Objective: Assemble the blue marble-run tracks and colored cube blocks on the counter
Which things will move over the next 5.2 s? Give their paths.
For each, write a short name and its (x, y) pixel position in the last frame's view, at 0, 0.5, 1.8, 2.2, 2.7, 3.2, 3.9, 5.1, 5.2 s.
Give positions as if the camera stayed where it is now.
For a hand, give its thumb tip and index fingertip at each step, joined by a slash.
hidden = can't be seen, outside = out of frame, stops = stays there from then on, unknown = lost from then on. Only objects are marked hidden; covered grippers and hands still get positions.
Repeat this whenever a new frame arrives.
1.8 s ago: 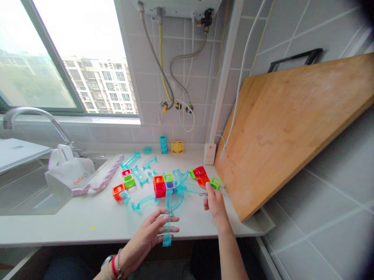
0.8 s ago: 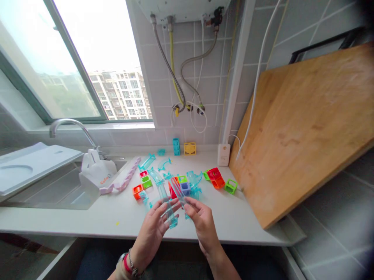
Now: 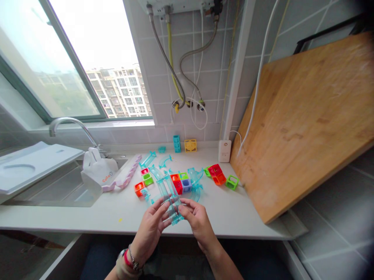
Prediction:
straight translucent blue track: (163, 194) (165, 195) (150, 153) (156, 154) (157, 154) (152, 155) (149, 157) hidden hidden
straight translucent blue track: (171, 192) (173, 194) (152, 157) (158, 157) (159, 157) (154, 158) (151, 160) hidden hidden
left hand: (170, 202)/(171, 194) (171, 202)/(174, 196) (152, 151)/(149, 150) (157, 154)/(155, 152) (157, 158)/(155, 155) (153, 158)/(151, 156) (149, 159)/(146, 158) (164, 161)/(162, 159) (164, 160)/(162, 158)
right hand: (180, 206)/(177, 200) (179, 208)/(177, 206) (204, 194)/(203, 195) stops

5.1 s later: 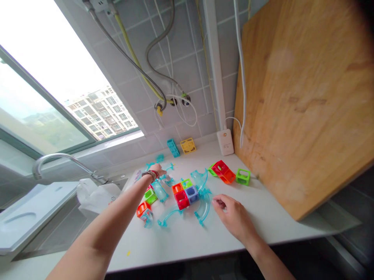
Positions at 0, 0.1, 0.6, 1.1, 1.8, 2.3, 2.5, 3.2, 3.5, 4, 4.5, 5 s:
arched translucent blue track: (167, 169) (166, 167) (158, 170) (160, 171) (153, 190) (181, 265) (173, 221) (192, 199) (195, 205) (195, 205) (191, 203) (194, 205)
arched translucent blue track: (196, 177) (196, 177) (196, 177) (196, 177) (196, 177) (196, 177) (196, 177) (212, 181) (213, 181) (212, 177) (206, 193) (204, 201)
left hand: (165, 171)/(163, 169) (164, 169)/(162, 168) (161, 166)/(160, 165) (166, 166)/(165, 164) (160, 198)/(155, 190) (178, 274)/(180, 251) (175, 223)/(177, 214) (191, 202)/(192, 197) (195, 204)/(195, 201) (196, 204)/(197, 202) (187, 200)/(192, 196) (190, 201)/(194, 198)
right hand: (215, 202)/(212, 202) (215, 202)/(213, 202) (214, 202)/(212, 202) (215, 202)/(212, 203) (213, 204)/(209, 198) (203, 182)/(203, 179) (204, 183)/(205, 183) (212, 180)/(213, 172) (213, 182)/(211, 173) (211, 178)/(212, 169) (203, 185)/(207, 187) (201, 188)/(203, 188)

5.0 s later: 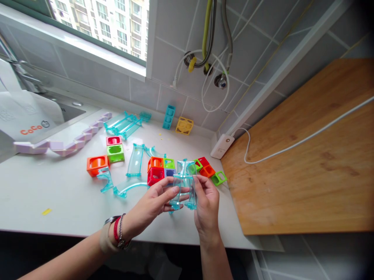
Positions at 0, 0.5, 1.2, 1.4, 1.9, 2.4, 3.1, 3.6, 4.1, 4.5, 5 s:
arched translucent blue track: (177, 191) (176, 192) (176, 193) (176, 193) (175, 191) (182, 190) (170, 183) hidden hidden (148, 125) (195, 157)
arched translucent blue track: (189, 191) (186, 193) (184, 193) (184, 193) (183, 187) (188, 187) (172, 182) hidden hidden (168, 131) (206, 162)
left hand: (180, 187)/(180, 184) (181, 187)/(181, 183) (180, 187)/(180, 183) (181, 186)/(180, 183) (180, 187)/(179, 181) (181, 195)/(182, 180) (173, 195)/(173, 171) (169, 186)/(175, 159) (125, 191)/(128, 143) (125, 259)/(151, 232) outside/(148, 248)
right hand: (196, 178)/(193, 178) (192, 180)/(190, 179) (190, 181)/(187, 178) (189, 181)/(186, 178) (197, 181)/(194, 172) (184, 200)/(197, 177) (187, 193)/(199, 179) (181, 189)/(192, 169) (168, 156)/(160, 142) (194, 138)/(198, 135) (227, 165)/(237, 168)

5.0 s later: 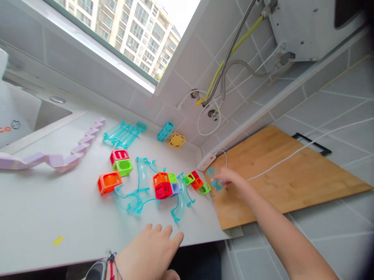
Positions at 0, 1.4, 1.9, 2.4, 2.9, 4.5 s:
arched translucent blue track: (214, 179) (218, 228) stops
arched translucent blue track: (216, 180) (221, 232) stops
curved translucent blue track: (185, 191) (185, 191) (184, 189) (192, 185) (197, 177) (181, 185)
left hand: outside/(180, 250) outside/(181, 252) outside/(184, 249) (185, 263)/(188, 234) (196, 237)/(198, 222) (176, 189)/(179, 197)
right hand: (212, 178)/(220, 181) (201, 186)/(202, 188) (186, 192)/(187, 190) (199, 183)/(194, 180) (199, 180)/(195, 176) unknown

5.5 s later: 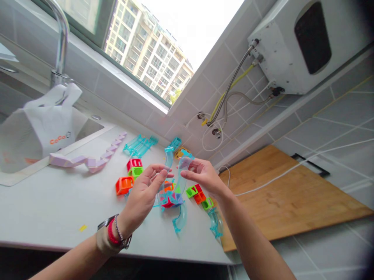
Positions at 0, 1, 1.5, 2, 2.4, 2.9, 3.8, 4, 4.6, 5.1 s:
curved translucent blue track: (168, 173) (169, 178) (170, 182) (170, 182) (171, 177) (179, 181) (183, 188) (184, 189) (187, 189) (215, 217)
curved translucent blue track: (183, 173) (182, 177) (181, 180) (181, 180) (181, 175) (186, 176) (189, 182) (190, 183) (193, 184) (219, 216)
left hand: (167, 171)/(168, 171) (170, 173)/(169, 174) (171, 175)/(170, 176) (172, 175)/(172, 176) (172, 175)/(168, 167) (184, 187)/(180, 174) (187, 193)/(182, 179) (188, 195)/(182, 178) (188, 195)/(183, 179) (188, 194)/(187, 194)
right hand: (181, 174)/(179, 164) (185, 194)/(171, 191) (182, 198)/(169, 193) (184, 196)/(171, 191) (196, 187)/(195, 171) (188, 185)/(184, 177) (191, 189)/(187, 184) (191, 189)/(187, 184) (196, 191)/(193, 185) (215, 211)/(220, 211)

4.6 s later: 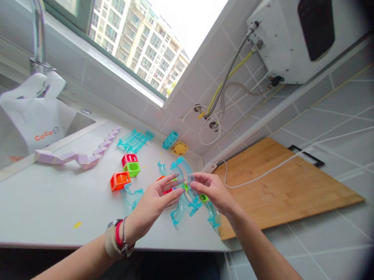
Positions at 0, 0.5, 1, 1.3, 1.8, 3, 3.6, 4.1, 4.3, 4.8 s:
curved translucent blue track: (181, 183) (211, 209) (203, 217) (203, 214) (204, 206) (204, 211) stops
curved translucent blue track: (188, 178) (216, 208) (208, 215) (207, 213) (208, 207) (209, 210) stops
red, orange and green cube cluster: (197, 188) (197, 188) (197, 188) (197, 188) (198, 183) (196, 182) (196, 182) (192, 179) stops
green cube block: (204, 198) (204, 198) (204, 198) (204, 198) (211, 187) (206, 181) (208, 180) (209, 184) (216, 188) (242, 207)
left hand: (184, 189)/(179, 174) (184, 188)/(183, 188) (187, 194)/(186, 200) (186, 194)/(184, 200) (186, 194)/(184, 200) (186, 198)/(185, 202) (187, 200)/(186, 204) (190, 222)/(190, 224) (168, 261)/(167, 265) outside
right hand: (192, 185)/(189, 179) (212, 203)/(217, 203) (204, 212)/(209, 211) (203, 211)/(209, 209) (205, 198)/(209, 200) (199, 183)/(198, 181) (204, 188)/(200, 181) (204, 185)/(197, 176) unknown

